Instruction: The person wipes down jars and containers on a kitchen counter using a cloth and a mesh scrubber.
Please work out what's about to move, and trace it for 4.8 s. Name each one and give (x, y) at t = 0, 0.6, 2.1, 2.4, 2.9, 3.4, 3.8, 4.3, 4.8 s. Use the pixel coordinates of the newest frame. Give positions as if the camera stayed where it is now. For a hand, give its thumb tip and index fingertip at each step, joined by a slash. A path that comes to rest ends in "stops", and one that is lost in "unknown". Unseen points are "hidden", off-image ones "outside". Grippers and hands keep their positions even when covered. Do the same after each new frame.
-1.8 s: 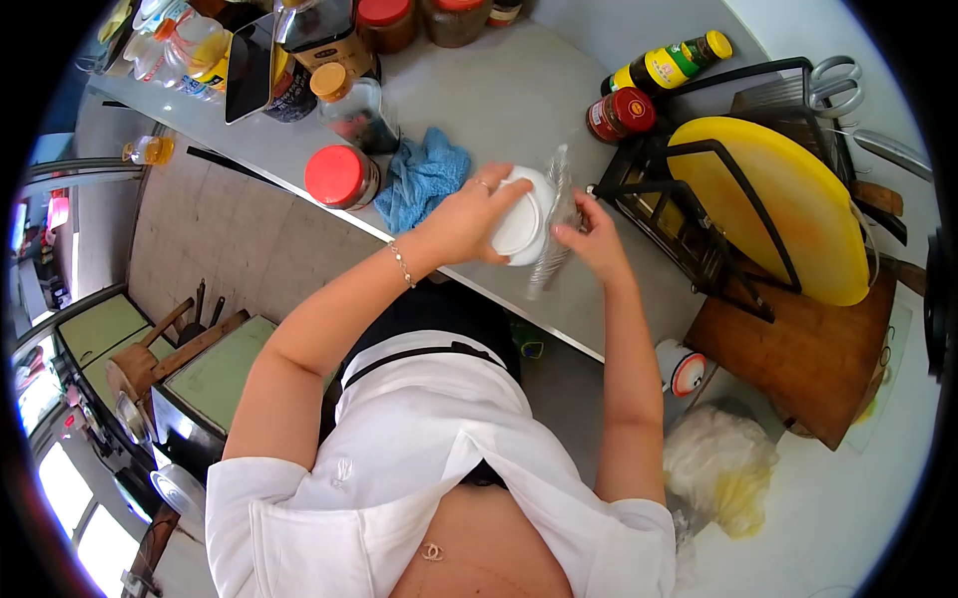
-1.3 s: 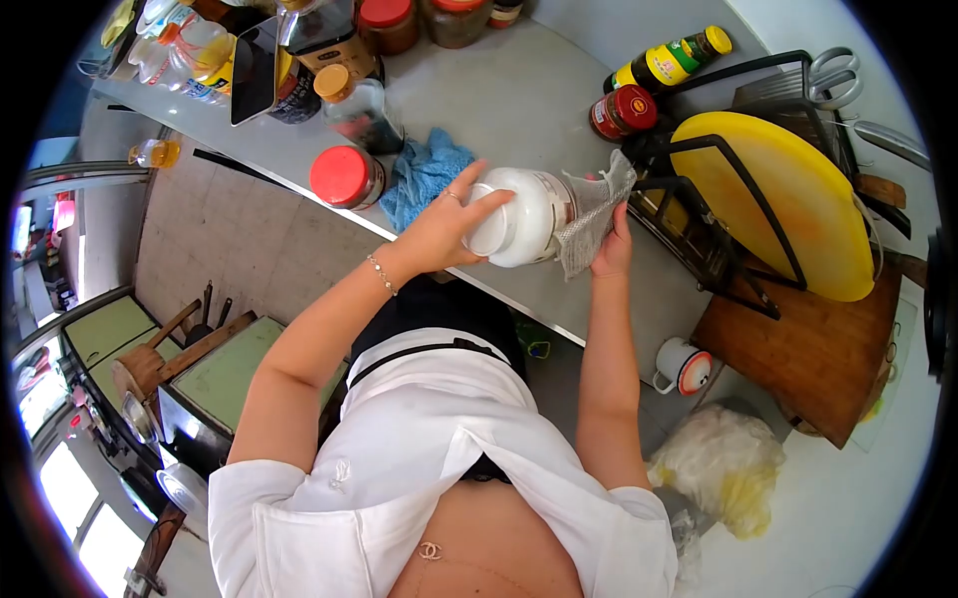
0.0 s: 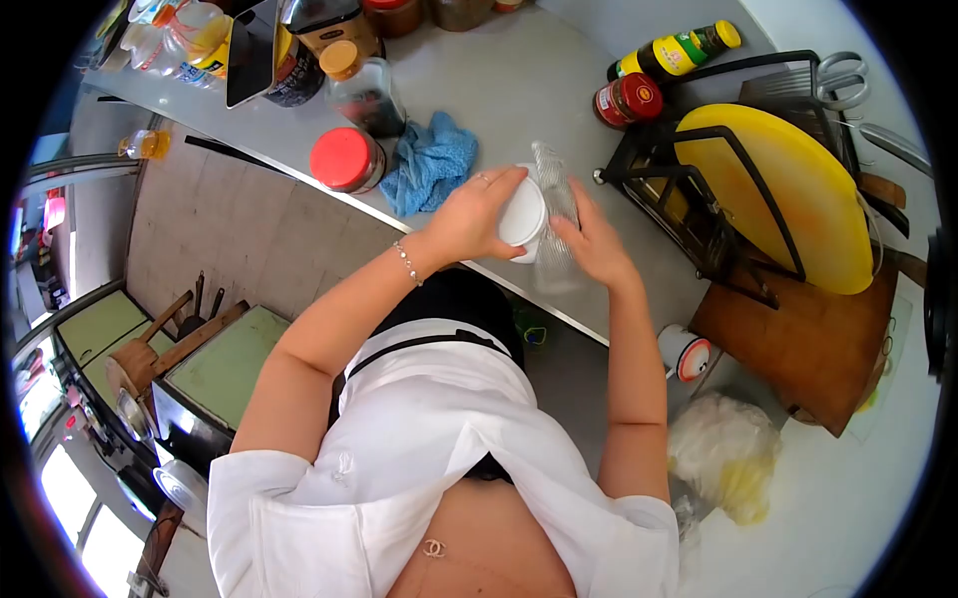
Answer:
white plastic jar with white lid: (524, 212) (529, 225) (506, 206) (517, 230) (518, 233) (507, 193) (504, 199) (502, 199) (495, 203)
silver mesh scrubber: (554, 220) (559, 217) (536, 196) (538, 207) (537, 209) (542, 200) (544, 206) (536, 191) (543, 198)
left hand: (517, 257)/(527, 180) (515, 259)/(534, 185) (501, 248)/(501, 170) (495, 268)/(528, 199) (485, 264)/(532, 197) (504, 230)/(492, 150) (495, 236)/(494, 155) (490, 245)/(486, 165) (472, 245)/(475, 167)
right hand: (559, 213)/(564, 184) (555, 212)/(555, 191) (537, 176)/(535, 167) (532, 196)/(532, 188) (523, 188)/(523, 174) (533, 206)/(555, 173) (536, 200)/(544, 167) (536, 175)/(534, 171) (554, 170)/(540, 175)

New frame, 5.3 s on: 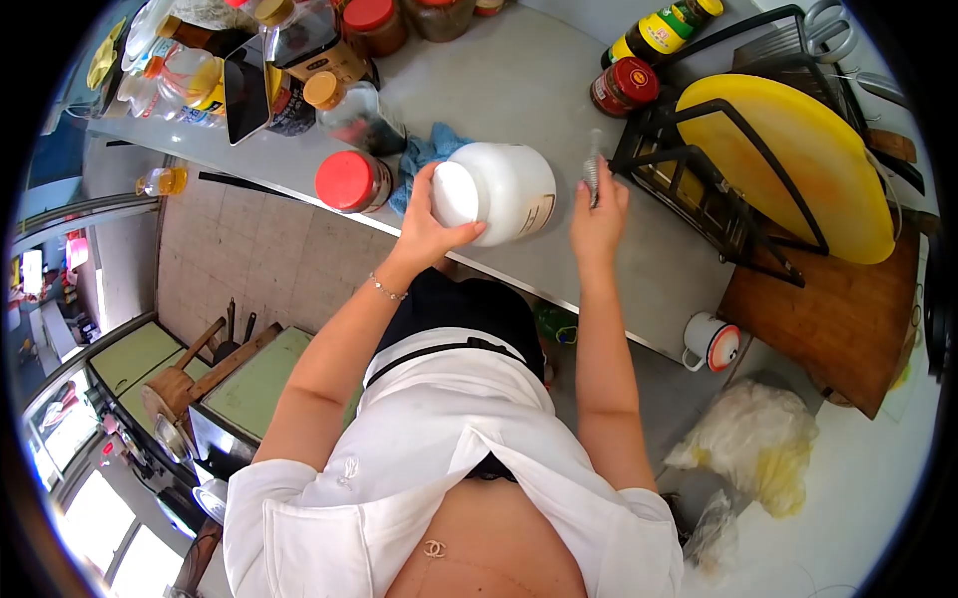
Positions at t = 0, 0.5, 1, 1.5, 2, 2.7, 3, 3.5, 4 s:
white plastic jar with white lid: (495, 193) (482, 186) (487, 184) (502, 191) (517, 208) (516, 219) (505, 206) (515, 212) (518, 217)
silver mesh scrubber: (593, 172) (532, 168) (545, 158) (549, 155) (566, 175) (554, 182) (552, 179) (541, 187) (544, 179)
left hand: (481, 228)/(443, 163) (497, 210)/(442, 158) (497, 213)/(444, 162) (511, 229)/(461, 165) (510, 250)/(484, 178) (516, 253)/(487, 185) (509, 245)/(478, 177) (517, 256)/(500, 185) (516, 261)/(509, 191)
right hand: (584, 183)/(595, 161) (528, 205)/(515, 173) (532, 197)/(527, 167) (555, 192)/(535, 160) (582, 201)/(559, 172) (565, 217)/(545, 178) (556, 224)/(535, 184) (551, 227)/(523, 201) (561, 225)/(533, 194)

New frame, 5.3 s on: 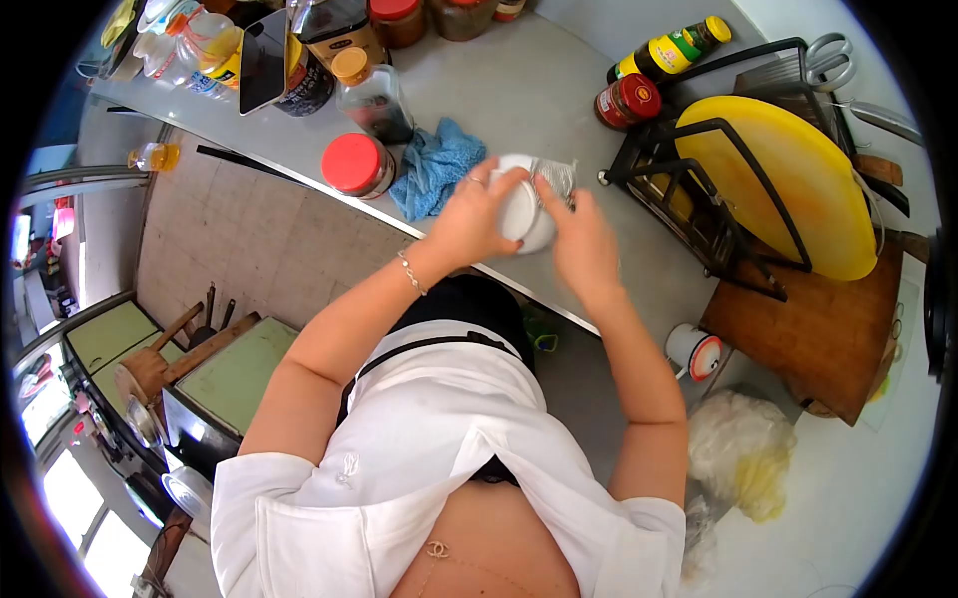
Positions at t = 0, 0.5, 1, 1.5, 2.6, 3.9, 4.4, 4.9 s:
white plastic jar with white lid: (524, 203) (531, 221) (524, 214) (522, 187) (531, 207) (537, 198) (538, 184) (533, 185)
silver mesh scrubber: (555, 179) (571, 211) (572, 191) (566, 198) (559, 180) (571, 211) (555, 184) (566, 158)
left hand: (519, 243)/(520, 170) (503, 262)/(522, 198) (518, 245)/(504, 170) (509, 228)/(503, 151) (513, 256)/(538, 190) (500, 232)/(538, 174) (509, 214)/(513, 140) (499, 213)/(538, 162)
right hand: (566, 220)/(537, 182) (584, 210)/(557, 177) (578, 224)/(559, 186) (564, 239)/(547, 192) (565, 224)/(550, 175) (580, 219)/(565, 165) (555, 227)/(539, 173) (567, 194)/(549, 148)

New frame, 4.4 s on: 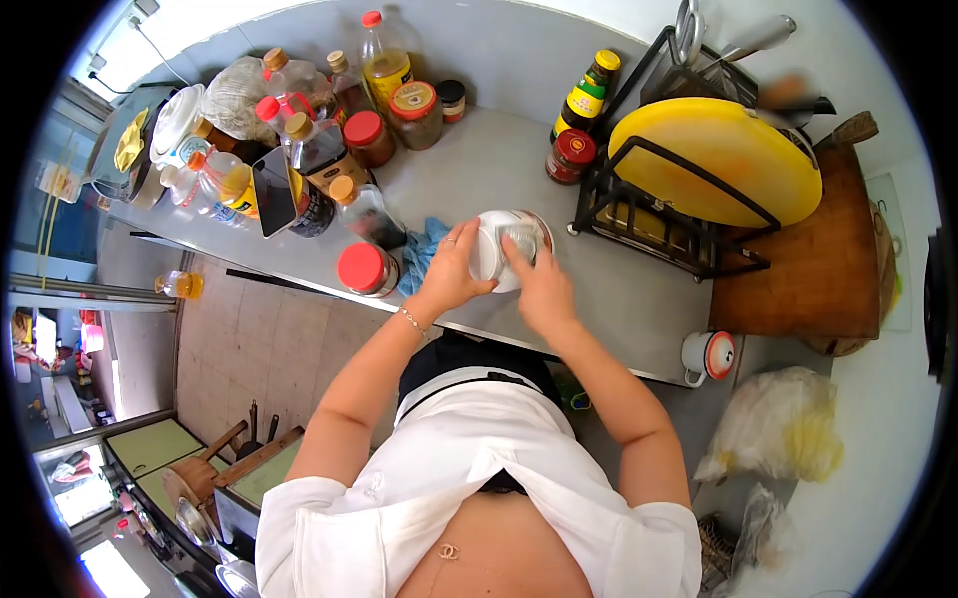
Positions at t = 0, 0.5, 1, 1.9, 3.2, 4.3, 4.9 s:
white plastic jar with white lid: (506, 248) (502, 250) (502, 251) (502, 228) (490, 208) (486, 209) (478, 196)
silver mesh scrubber: (519, 244) (522, 221) (521, 227) (521, 203) (509, 209) (548, 217) (512, 183)
left hand: (491, 279)/(477, 219) (483, 281)/(499, 230) (473, 277)/(498, 242) (491, 259)/(496, 195) (479, 232)/(458, 178) (462, 248)/(450, 189) (470, 235)/(452, 183)
right hand: (531, 279)/(503, 239) (531, 249)/(507, 217) (531, 252)/(506, 220) (538, 230)/(504, 195) (516, 237)/(486, 203) (546, 194)/(543, 170) (474, 205)/(475, 176)

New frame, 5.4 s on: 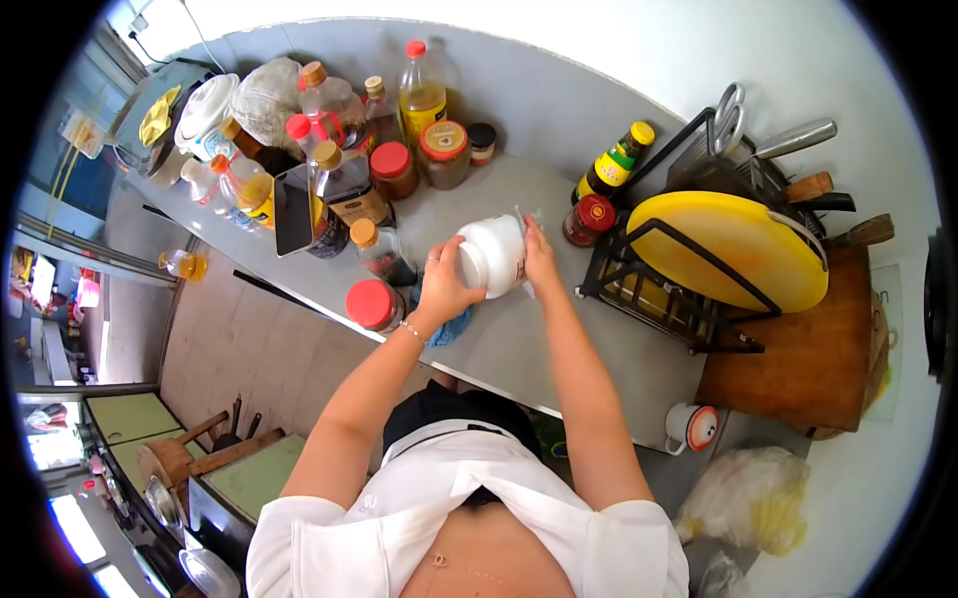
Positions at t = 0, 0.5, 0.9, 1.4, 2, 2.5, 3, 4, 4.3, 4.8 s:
white plastic jar with white lid: (491, 256) (479, 254) (477, 250) (483, 243) (481, 241) (513, 284) (490, 256) (502, 282) stops
silver mesh scrubber: (528, 247) (516, 241) (506, 234) (500, 232) (496, 233) (496, 249) (504, 253) (495, 243) (510, 245) (505, 251)
left hand: (481, 285)/(459, 234) (486, 280)/(447, 247) (486, 274)/(443, 250) (488, 250)/(440, 247) (481, 245)/(443, 245) (511, 308)/(499, 251) (487, 289)/(455, 237) (475, 302)/(492, 256) (501, 304)/(463, 249) (497, 317)/(486, 256)
right hand: (526, 229)/(525, 214) (499, 261)/(491, 236) (497, 254)/(487, 231) (503, 267)/(493, 243) (505, 259)/(490, 241) (523, 255)/(507, 240) (505, 287)/(493, 262) (514, 256)/(502, 237) (520, 269)/(514, 248) (516, 284)/(508, 266)

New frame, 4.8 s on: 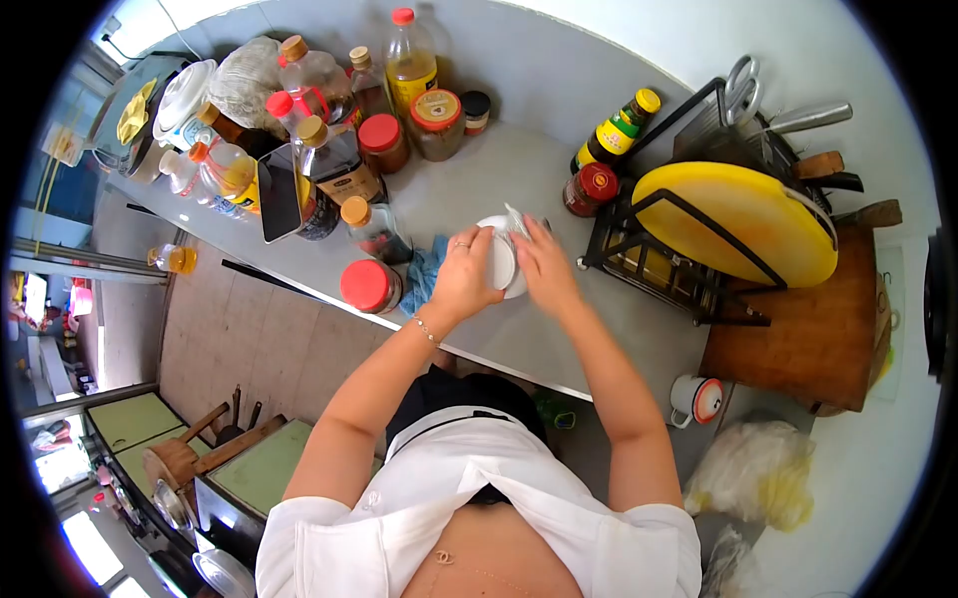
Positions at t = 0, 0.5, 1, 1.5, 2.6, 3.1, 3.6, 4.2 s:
white plastic jar with white lid: (503, 257) (509, 271) (503, 263) (516, 272) (494, 235) (463, 255) (452, 261) (454, 254)
silver mesh scrubber: (516, 227) (511, 231) (524, 239) (556, 260) (557, 248) stops
blue cloth: (424, 275) (424, 275) (424, 275) (424, 275) (548, 282) (535, 276) (470, 263) (484, 257)
left hand: (500, 293)/(487, 230) (498, 310)/(509, 250) (497, 303)/(508, 243) (494, 317)/(514, 269) (488, 265)/(426, 199) (483, 268)/(431, 223) (471, 289)/(417, 231) (470, 285)/(427, 233)
right hand: (520, 258)/(510, 239) (526, 240)/(514, 230) (532, 257)/(516, 243) (564, 232)/(550, 233) (582, 272)/(565, 258) (546, 270)/(549, 250) (467, 263)/(461, 223) (479, 233)/(479, 209)

